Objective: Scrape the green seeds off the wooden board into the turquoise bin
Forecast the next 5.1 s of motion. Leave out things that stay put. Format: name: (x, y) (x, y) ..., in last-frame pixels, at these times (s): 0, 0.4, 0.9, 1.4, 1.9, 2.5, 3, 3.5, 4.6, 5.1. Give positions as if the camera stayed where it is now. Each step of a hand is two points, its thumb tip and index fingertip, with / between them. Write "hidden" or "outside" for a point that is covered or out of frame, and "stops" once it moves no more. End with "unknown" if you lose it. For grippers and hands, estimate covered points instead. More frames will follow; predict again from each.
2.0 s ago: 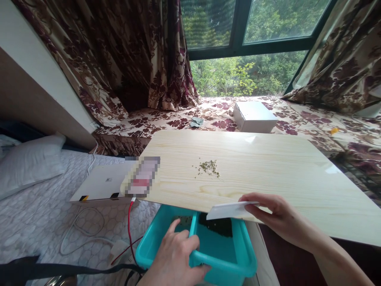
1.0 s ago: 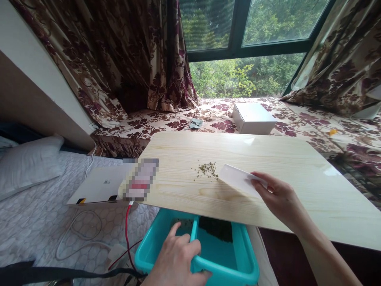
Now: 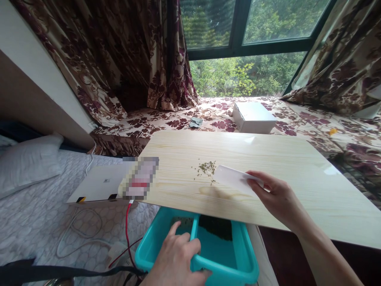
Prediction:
white plastic scraper: (237, 180) (239, 181) (236, 180) (234, 182) (233, 183) (236, 184) (240, 199) (245, 191) (232, 183) (227, 210)
left hand: (202, 269)/(195, 259) (203, 270)/(195, 258) (202, 269)/(195, 260) (203, 270)/(195, 259) (203, 272)/(194, 259) (203, 273)/(194, 260) (203, 273)/(194, 261) (200, 267)/(193, 260) (193, 264)/(188, 259) (194, 263)/(188, 259)
right hand: (250, 180)/(244, 175) (251, 179)/(245, 174) (249, 179)/(242, 175) (247, 180)/(240, 176) (245, 180)/(238, 177) (248, 184)/(241, 179) (250, 197)/(247, 189) (258, 191)/(253, 183) (244, 183)/(238, 177) (240, 199)/(235, 198)

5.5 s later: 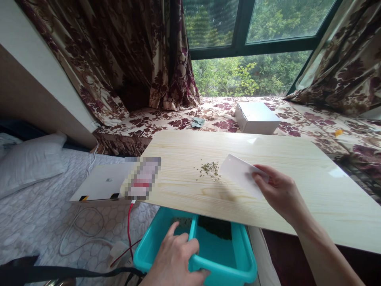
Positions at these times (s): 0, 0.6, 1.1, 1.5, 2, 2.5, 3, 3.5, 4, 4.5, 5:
white plastic scraper: (242, 175) (241, 176) (240, 178) (238, 185) (235, 185) (238, 187) (237, 189) (238, 193) (236, 192) (232, 190) (247, 183)
left hand: (199, 268)/(193, 260) (199, 267)/(193, 259) (200, 268)/(193, 259) (200, 269)/(193, 260) (203, 271)/(194, 260) (207, 271)/(196, 261) (201, 270)/(193, 259) (200, 264)/(194, 256) (201, 264)/(194, 255) (201, 266)/(194, 256) (202, 268)/(194, 256)
right hand: (255, 173)/(250, 166) (252, 175)/(247, 168) (253, 178)/(248, 172) (251, 181)/(245, 176) (248, 182)/(242, 178) (249, 184)/(244, 178) (251, 187)/(243, 181) (250, 189)/(243, 183) (249, 189)/(241, 184) (245, 188)/(238, 183) (261, 183)/(256, 176)

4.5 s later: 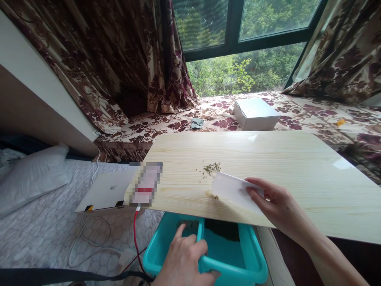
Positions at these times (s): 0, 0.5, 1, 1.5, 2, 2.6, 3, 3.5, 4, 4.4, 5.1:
white plastic scraper: (236, 191) (250, 182) (244, 181) (241, 184) (235, 188) (237, 212) (239, 192) (245, 182) (236, 181) (236, 179) (234, 176)
left hand: (211, 271)/(202, 261) (212, 273)/(202, 261) (212, 272)/(203, 261) (212, 272)/(203, 261) (209, 273)/(201, 265) (208, 274)/(200, 265) (213, 273)/(201, 258) (195, 255)/(201, 256) (194, 254)/(201, 256) (208, 266)/(201, 258) (198, 260)/(202, 257)
right hand: (249, 188)/(241, 183) (265, 181)/(259, 175) (257, 179)/(249, 175) (254, 181)/(248, 177) (247, 185)/(241, 180) (249, 201)/(243, 198) (248, 189)/(244, 183) (257, 182)/(254, 175) (248, 179)/(243, 173) (247, 177)/(241, 172) (245, 176)/(241, 171)

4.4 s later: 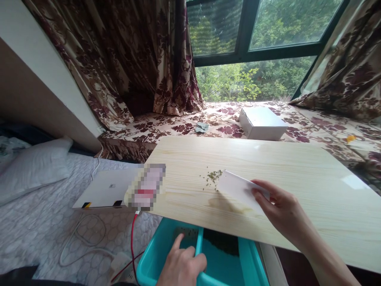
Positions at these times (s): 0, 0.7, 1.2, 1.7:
left hand: (207, 282)/(199, 272) (196, 274)/(200, 271) outside/(199, 272) outside/(200, 276)

